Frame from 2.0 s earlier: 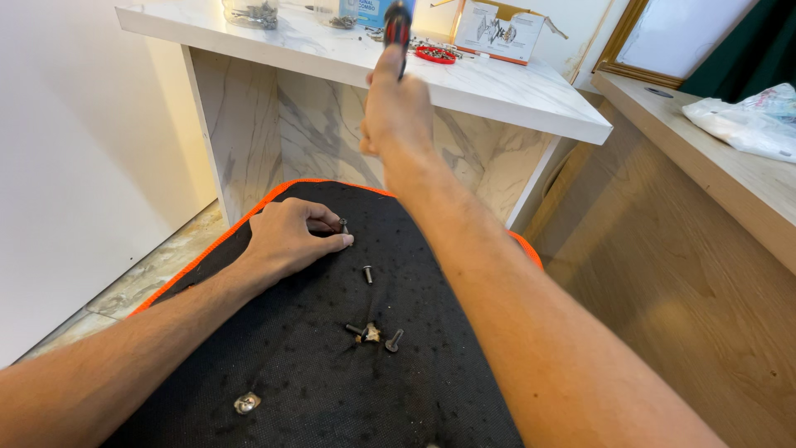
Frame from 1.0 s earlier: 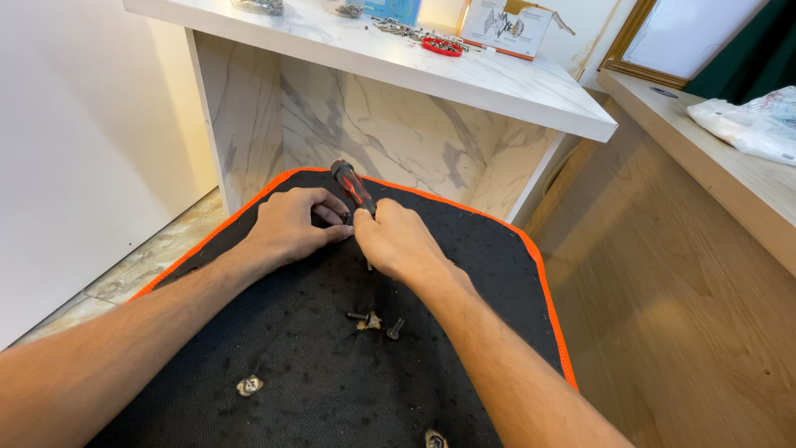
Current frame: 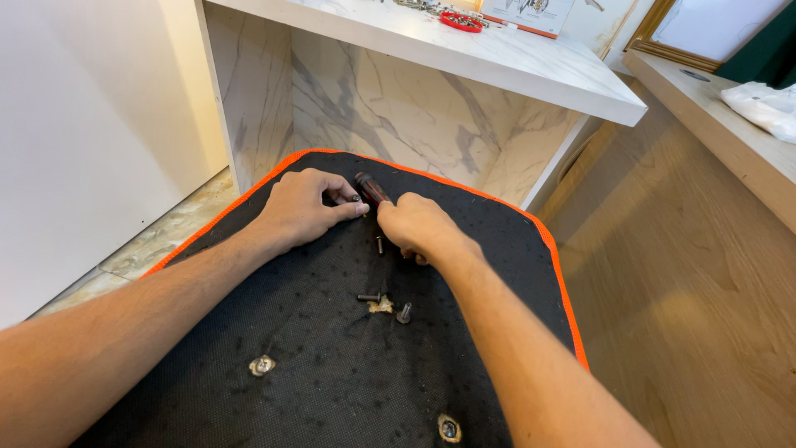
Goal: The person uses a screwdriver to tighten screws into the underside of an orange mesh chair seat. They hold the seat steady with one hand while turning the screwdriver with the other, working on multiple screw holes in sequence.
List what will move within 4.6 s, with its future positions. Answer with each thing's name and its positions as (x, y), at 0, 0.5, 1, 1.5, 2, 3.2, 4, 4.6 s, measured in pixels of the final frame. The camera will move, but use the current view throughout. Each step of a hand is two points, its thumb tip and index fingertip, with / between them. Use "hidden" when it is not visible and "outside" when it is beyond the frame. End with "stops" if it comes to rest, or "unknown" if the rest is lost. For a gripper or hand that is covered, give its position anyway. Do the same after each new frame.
red and black screwdriver: (382, 202) (385, 95) (368, 108) (370, 103) (360, 106) (420, 100) (410, 114) (400, 116)
dark metal screw: (358, 202) (359, 201) (360, 197) (360, 193) (355, 191) (372, 197) (378, 214) (380, 213)
left hand: (363, 209)/(352, 204) (366, 210)/(362, 202) (367, 209)/(348, 203) (373, 204)/(355, 202) (366, 195)/(356, 196) (380, 205)/(378, 198) (383, 223)/(388, 214) (382, 222)/(383, 212)
right hand: (388, 203)/(402, 231) (377, 94)/(375, 89) (358, 118)/(400, 47) (358, 107)/(388, 30) (347, 98)/(363, 35) (407, 80)/(451, 25) (397, 112)/(415, 34) (383, 115)/(409, 26)

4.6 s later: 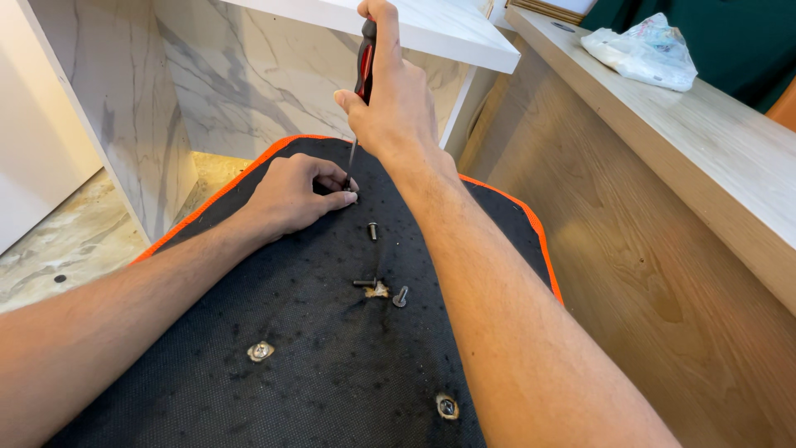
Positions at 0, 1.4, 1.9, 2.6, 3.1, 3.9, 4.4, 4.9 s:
red and black screwdriver: (362, 95) (355, 93) (344, 80) (358, 91) (361, 82) (361, 101) (360, 99) (374, 104)
right hand: (343, 95)/(367, 10) (353, 102)/(360, 12) (343, 102)/(359, 3) (339, 91)/(367, 13) (352, 84)/(377, 5) (345, 94)/(383, 20) (340, 95)/(369, 11) (357, 102)/(388, 22)

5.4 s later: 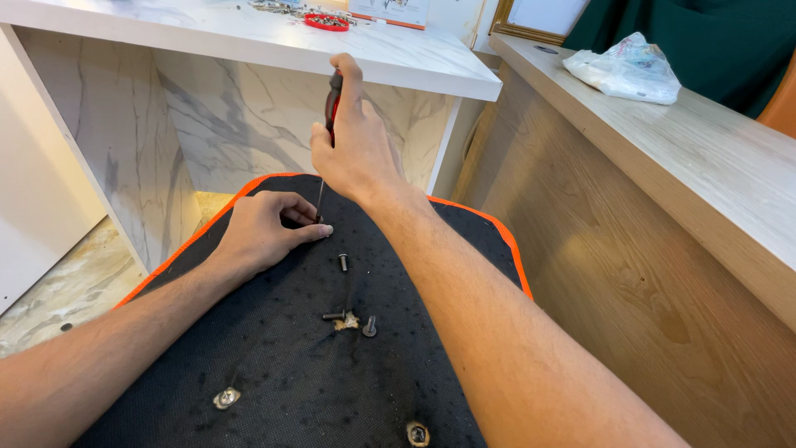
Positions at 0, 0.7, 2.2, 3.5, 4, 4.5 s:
red and black screwdriver: (331, 133) (296, 114) (316, 122) (312, 136) (298, 130) (304, 126)
right hand: (313, 125)/(334, 51) (290, 128)/(293, 53) (303, 130)/(312, 50) (302, 143)/(312, 52) (292, 145)/(290, 55) (291, 132)/(297, 57)

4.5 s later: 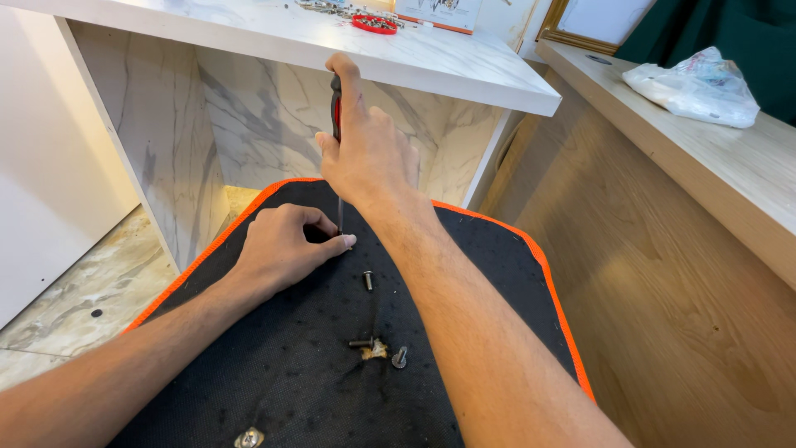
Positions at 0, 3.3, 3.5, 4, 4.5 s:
red and black screwdriver: (337, 138) (355, 144) (372, 139) (370, 159) (374, 147)
left hand: (348, 242)/(332, 236) (264, 70)/outside (271, 90)/outside (351, 242)/(354, 219) (351, 242)/(348, 233)
right hand: (324, 143)/(335, 64) (338, 146)/(359, 72) (352, 136)/(388, 67) (369, 137)/(396, 69) (383, 115)/(381, 117)

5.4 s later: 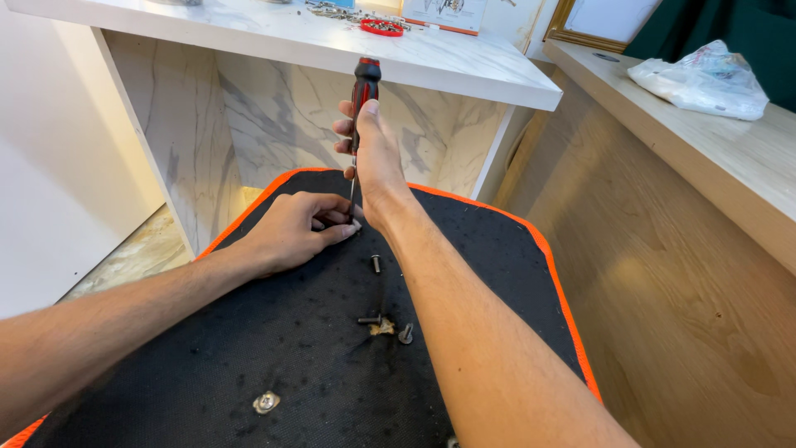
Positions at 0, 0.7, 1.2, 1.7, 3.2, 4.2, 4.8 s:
red and black screwdriver: (358, 131) (376, 124) (380, 125) (371, 119) (371, 123) (383, 126) (361, 123)
left hand: (350, 231)/(355, 217) (364, 226)/(360, 220) (362, 225)/(361, 216) (363, 225)/(359, 219) (367, 225)/(358, 221) (359, 225)/(357, 222) (357, 227)/(355, 223)
right hand: (370, 98)/(343, 110) (380, 101)/(363, 111) (377, 109)/(368, 117) (368, 112)/(353, 121) (370, 115)/(359, 112) (371, 115)/(394, 56) (355, 121)/(364, 51)

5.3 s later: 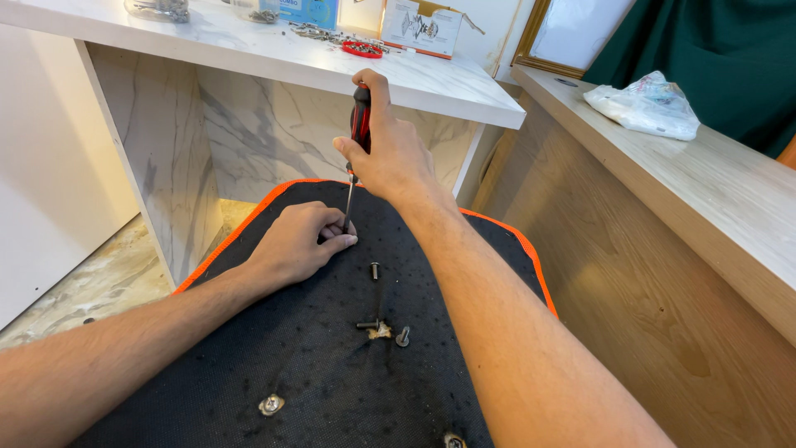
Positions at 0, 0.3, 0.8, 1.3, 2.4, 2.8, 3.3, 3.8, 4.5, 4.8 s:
red and black screwdriver: (357, 147) (358, 146) (357, 146) (367, 148) (359, 150) (362, 152) (371, 156) (363, 152) (361, 155) (373, 153)
dark metal screw: (345, 233) (345, 230) (351, 231) (349, 232) (349, 233) (347, 234) (344, 233) (350, 231) (362, 237) (353, 232)
left hand: (350, 240)/(347, 236) (352, 240)/(347, 233) (357, 240)/(344, 235) (359, 240)/(340, 236) (358, 241)/(347, 236) (349, 240)/(353, 227) (343, 239)/(350, 226) (347, 236)/(349, 222) (366, 242)/(365, 232) (362, 239)/(364, 228)
right hand: (343, 143)/(362, 81) (347, 142)/(361, 74) (348, 141)/(364, 76) (355, 141)/(380, 84) (350, 143)/(363, 82) (348, 142)/(366, 82) (357, 154)/(386, 85) (348, 145)/(373, 79) (370, 167)/(364, 85) (363, 161)/(397, 82)

